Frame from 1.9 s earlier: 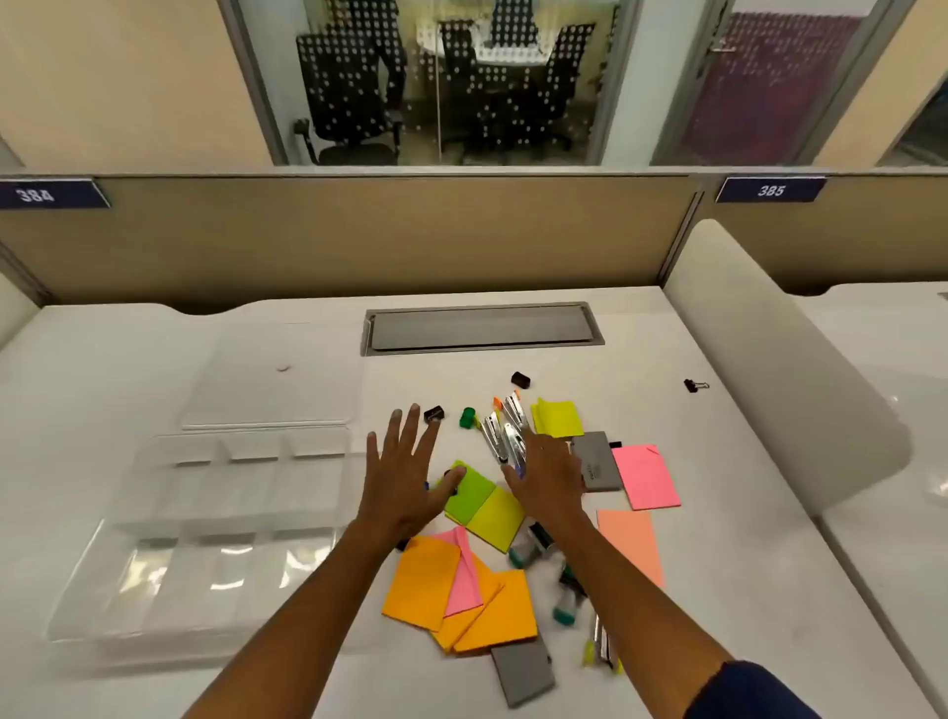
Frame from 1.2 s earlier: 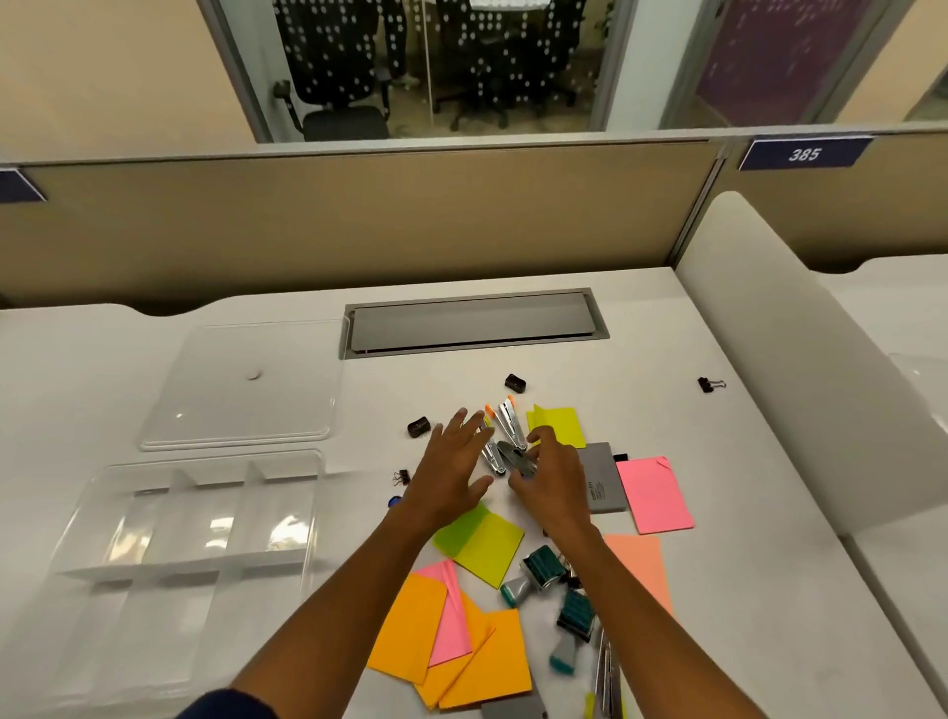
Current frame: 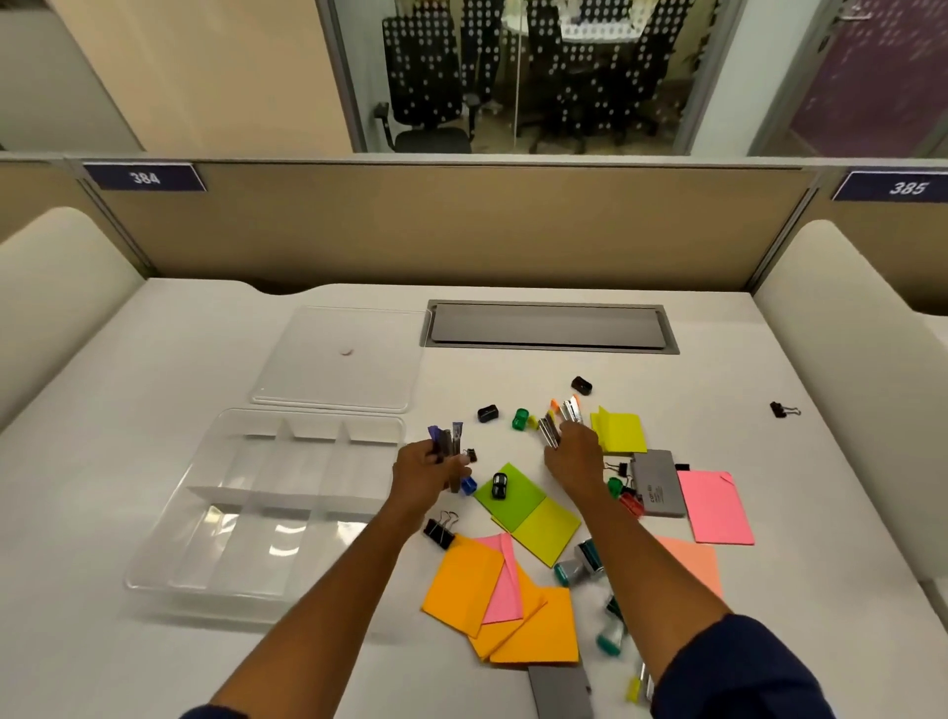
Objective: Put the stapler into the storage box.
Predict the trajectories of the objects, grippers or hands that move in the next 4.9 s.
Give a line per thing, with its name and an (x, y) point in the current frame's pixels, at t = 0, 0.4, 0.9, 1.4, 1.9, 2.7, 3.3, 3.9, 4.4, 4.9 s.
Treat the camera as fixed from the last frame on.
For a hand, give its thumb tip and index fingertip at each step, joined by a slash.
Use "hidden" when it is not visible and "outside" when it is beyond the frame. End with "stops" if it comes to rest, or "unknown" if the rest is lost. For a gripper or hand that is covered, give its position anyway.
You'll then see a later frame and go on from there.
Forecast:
blue-tipped stapler: (447, 445) (412, 444) (239, 447) (216, 432) (193, 417) (234, 417) (239, 447) (245, 452) stops
yellow-tipped stapler: (547, 431) (493, 411) (307, 422) (237, 437) (228, 450) stops
left hand: (466, 461)/(460, 455) (429, 451)/(423, 442) (258, 452)/(247, 449) (219, 447)/(211, 441) (193, 430)/(183, 420) (217, 425)/(226, 422) (142, 409)/(151, 432) (251, 378)/(248, 360) (431, 400)/(412, 364) (473, 407)/(454, 372)
right hand: (557, 449)/(561, 440) (484, 430)/(492, 411) (292, 449)/(310, 425) (227, 451)/(255, 436) (222, 466)/(236, 450) (217, 419)/(224, 417) (237, 443)/(241, 434) (348, 384)/(369, 373) (534, 422)/(561, 402) (564, 425)/(578, 401)

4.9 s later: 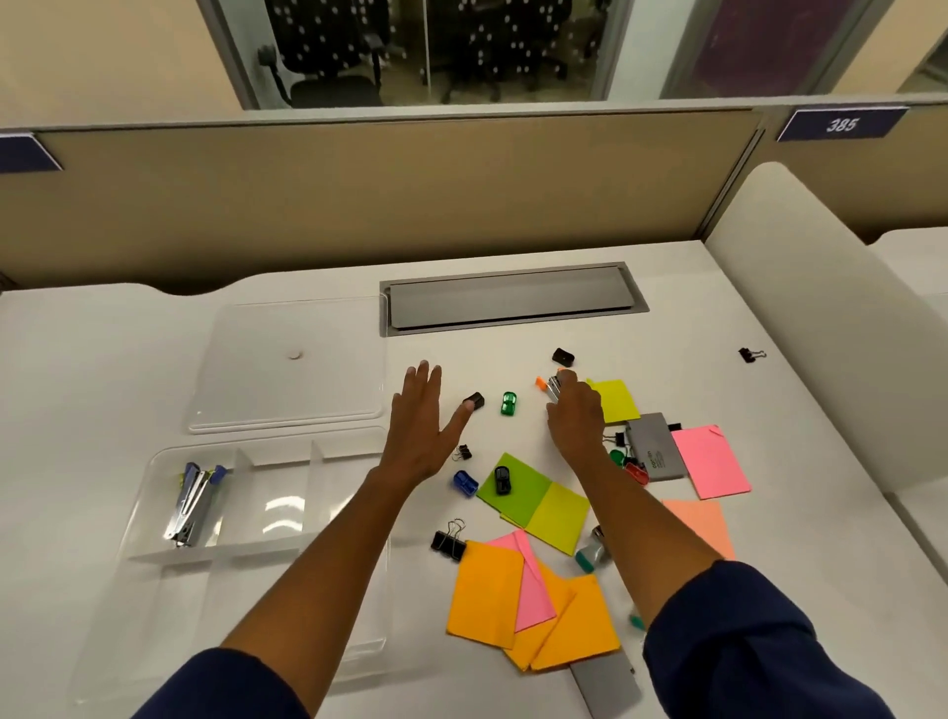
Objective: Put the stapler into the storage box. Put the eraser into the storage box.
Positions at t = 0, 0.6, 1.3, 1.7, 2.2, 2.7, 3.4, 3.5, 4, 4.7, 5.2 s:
orange-tipped stapler: (550, 388) (444, 362) (181, 489) (183, 480) (186, 498) stops
blue sharpener-eraser: (465, 482) (465, 482) (465, 482) (465, 482) (465, 482) (465, 482) (465, 482) (465, 482) (465, 482) (480, 457) (490, 439)
black sharpener-eraser: (502, 479) (502, 479) (502, 479) (502, 479) (502, 479) (502, 479) (502, 479) (502, 479) (515, 467) (620, 471) (618, 469)
left hand: (465, 402)/(434, 365) (332, 407)/(299, 371) (95, 474)/(84, 443) (96, 473)/(88, 439) (138, 454)/(123, 412) (294, 453)/(283, 397) (461, 450)/(436, 403) (468, 457)/(445, 411) (476, 481)/(472, 451) (465, 483)/(475, 488) (501, 453)/(493, 437)
right hand: (557, 403)/(567, 375) (435, 381)/(461, 349) (140, 526)/(183, 473) (129, 511)/(178, 464) (188, 455)/(223, 419) (386, 463)/(437, 416) (527, 475)/(554, 429) (520, 482)/(536, 441) (508, 482)/(509, 445) (611, 480)/(614, 473) (603, 483)/(616, 477)

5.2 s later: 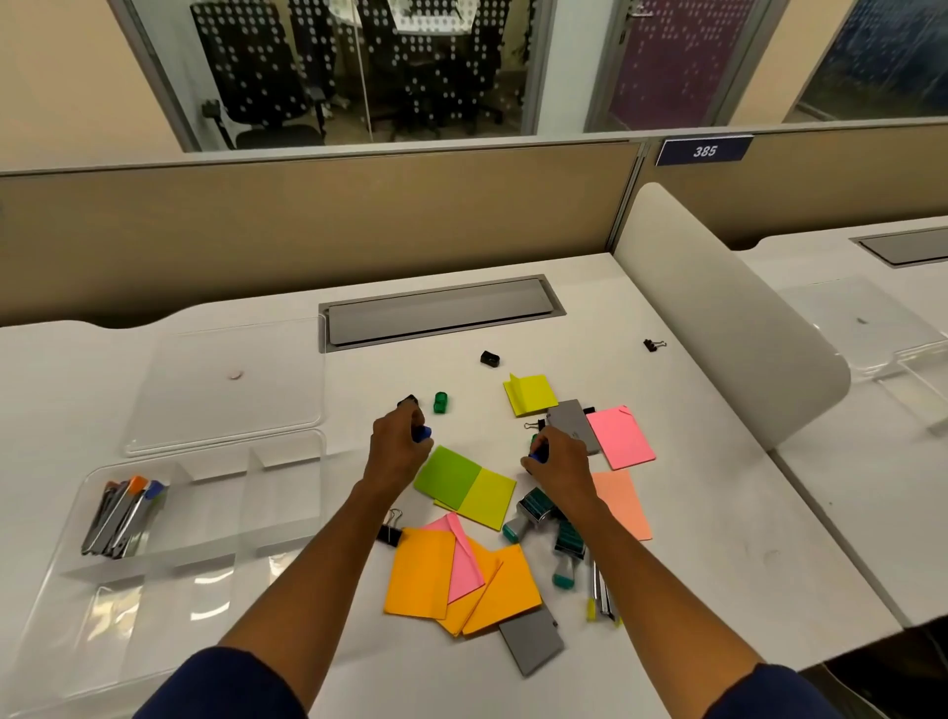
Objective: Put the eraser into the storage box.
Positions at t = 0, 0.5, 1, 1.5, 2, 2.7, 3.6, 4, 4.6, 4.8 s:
blue sharpener-eraser: (422, 433) (438, 408) (427, 416) (413, 425) (241, 483) (211, 529) stops
black sharpener-eraser: (539, 449) (541, 433) (550, 427) (445, 428) (260, 466) (234, 516) stops
blue sharpener-eraser: hidden (528, 432) (536, 427) (434, 412) (249, 458) (204, 514) stops
green sharpener-eraser: (440, 402) (440, 398) (427, 400) (412, 401) (231, 464) (203, 489) stops
left hand: (429, 442)/(420, 428) (446, 413)/(438, 388) (444, 409)/(449, 412) (418, 413)/(408, 396) (192, 457)/(224, 451) (107, 459)/(172, 467) (384, 400)/(379, 388) (420, 403)/(414, 378) (423, 385)/(425, 379) (414, 384)/(417, 380)
right hand: (524, 461)/(535, 454) (517, 436)/(528, 422) (528, 424)/(535, 416) (437, 404)/(436, 404) (262, 418)/(230, 440) (223, 424)/(222, 445) (459, 390)/(458, 383) (496, 382)/(498, 370) (494, 356)/(491, 338) (489, 360)/(477, 353)

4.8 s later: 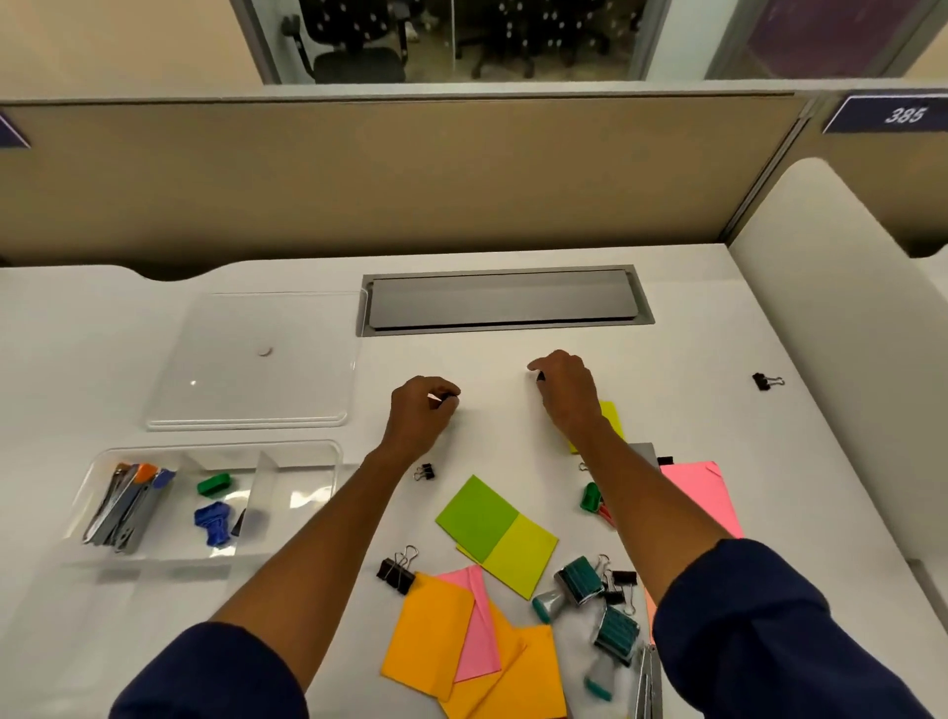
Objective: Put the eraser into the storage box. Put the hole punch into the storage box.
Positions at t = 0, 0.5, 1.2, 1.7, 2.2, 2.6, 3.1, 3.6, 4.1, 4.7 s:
black sharpener-eraser: (440, 397) (485, 431) (520, 450) (545, 464) (479, 480) (339, 471) (297, 485) (256, 498) (217, 510) (217, 510)
black sharpener-eraser: (541, 377) (587, 402) hidden hidden (569, 484) (381, 467) (230, 505) (232, 514) (235, 522) (235, 522)
green sharpener-eraser: (591, 498) (591, 498) (592, 496) (569, 477) (492, 484) (315, 481) (173, 525) hidden hidden (185, 584)
red sharpener-eraser: (606, 514) (606, 514) (610, 511) (608, 505) (561, 449) (403, 457) (235, 480) stops
left hand: (452, 400)/(457, 394) (497, 452)/(502, 438) (597, 525)/(600, 478) (591, 489)/(572, 478) (493, 474)/(499, 481) (326, 467)/(332, 462) (134, 477)/(193, 474) (155, 472)/(194, 456) (293, 497)/(328, 472) (515, 581)/(515, 562)
right hand: (548, 376)/(534, 363) (596, 390)/(585, 381) (622, 512)/(623, 498) (604, 518)/(619, 498) (565, 460)/(559, 458) (382, 471)/(367, 452) (188, 469)/(174, 480) (210, 464)/(222, 457) (408, 521)/(424, 493) (597, 641)/(638, 594)

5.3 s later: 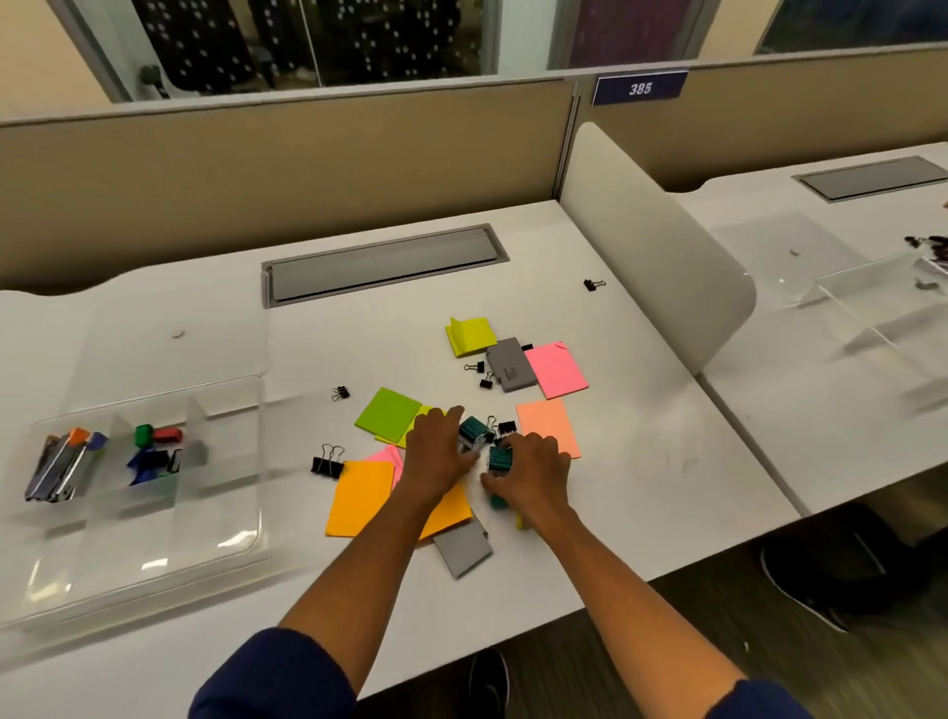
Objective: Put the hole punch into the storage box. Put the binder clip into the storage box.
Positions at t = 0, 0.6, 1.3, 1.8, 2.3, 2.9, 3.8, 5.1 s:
teal and silver hole punch: (472, 433) (463, 412) (245, 458) (16, 558) (33, 573) (38, 564) stops
teal and silver hole punch: (499, 467) (490, 409) (263, 451) (27, 550) (53, 565) (59, 556) (66, 543) (66, 543)
black binder clip: hidden hidden (488, 432) (488, 432) (488, 432) (488, 432) hidden (467, 420)
left hand: (478, 450)/(459, 408) (474, 404)/(451, 394) (230, 428)/(250, 438) outside/(1, 545) outside (75, 472)/(87, 468) (421, 406)/(420, 397) (468, 421)/(464, 421)
right hand: (482, 471)/(504, 446) (478, 400)/(491, 390) (242, 430)/(235, 426) outside/(8, 517) (19, 549)/(47, 521) (126, 442)/(126, 426) (472, 410)/(478, 387) (476, 438)/(492, 410)

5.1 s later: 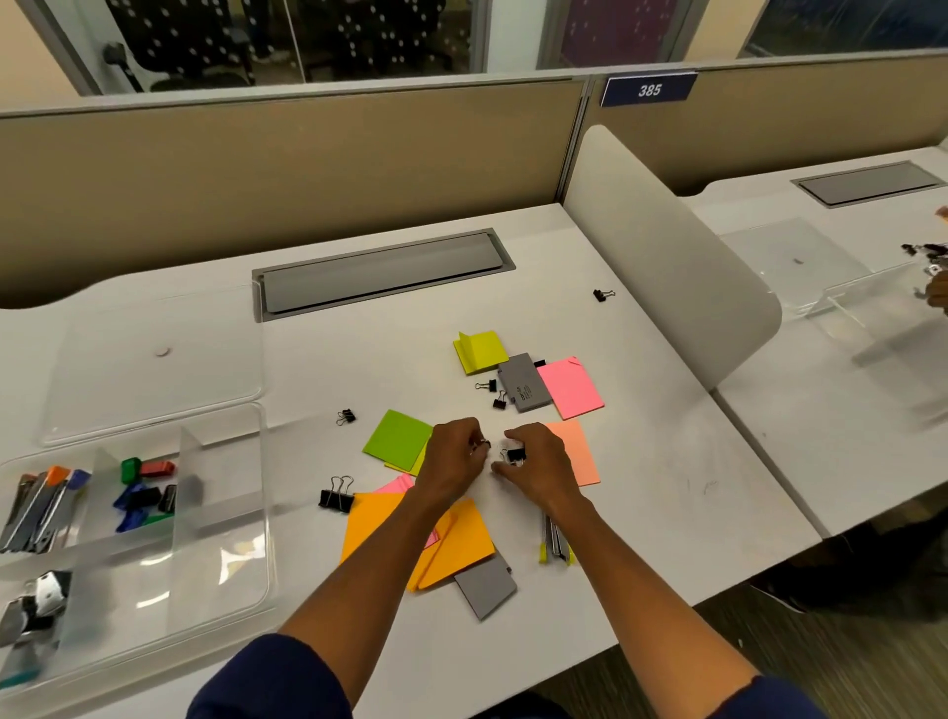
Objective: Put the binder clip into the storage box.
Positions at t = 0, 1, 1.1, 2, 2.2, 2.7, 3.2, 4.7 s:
black binder clip: (481, 443) (464, 426) (465, 428) (433, 438) (436, 439) (396, 438) (409, 437) (357, 441)
black binder clip: (514, 454) (506, 449) (504, 436) (454, 437) (447, 438) (408, 435) (420, 433) (365, 435)
black binder clip: (505, 476) (505, 476) (505, 476) (461, 429) (455, 436) (416, 428) (428, 427) (370, 424)
left hand: (484, 447)/(480, 448) (445, 388)/(463, 408) (442, 390)/(464, 412) (412, 395)/(453, 423) (409, 392)/(458, 420) (367, 395)/(414, 419) (379, 393)/(427, 418) (324, 407)/(370, 413)
right hand: (493, 466)/(508, 434) (507, 454)/(500, 439) (497, 445)/(499, 427) (466, 441)/(471, 416) (454, 424)/(458, 401) (495, 410)/(492, 392) (488, 414)/(484, 403) (367, 402)/(367, 390)

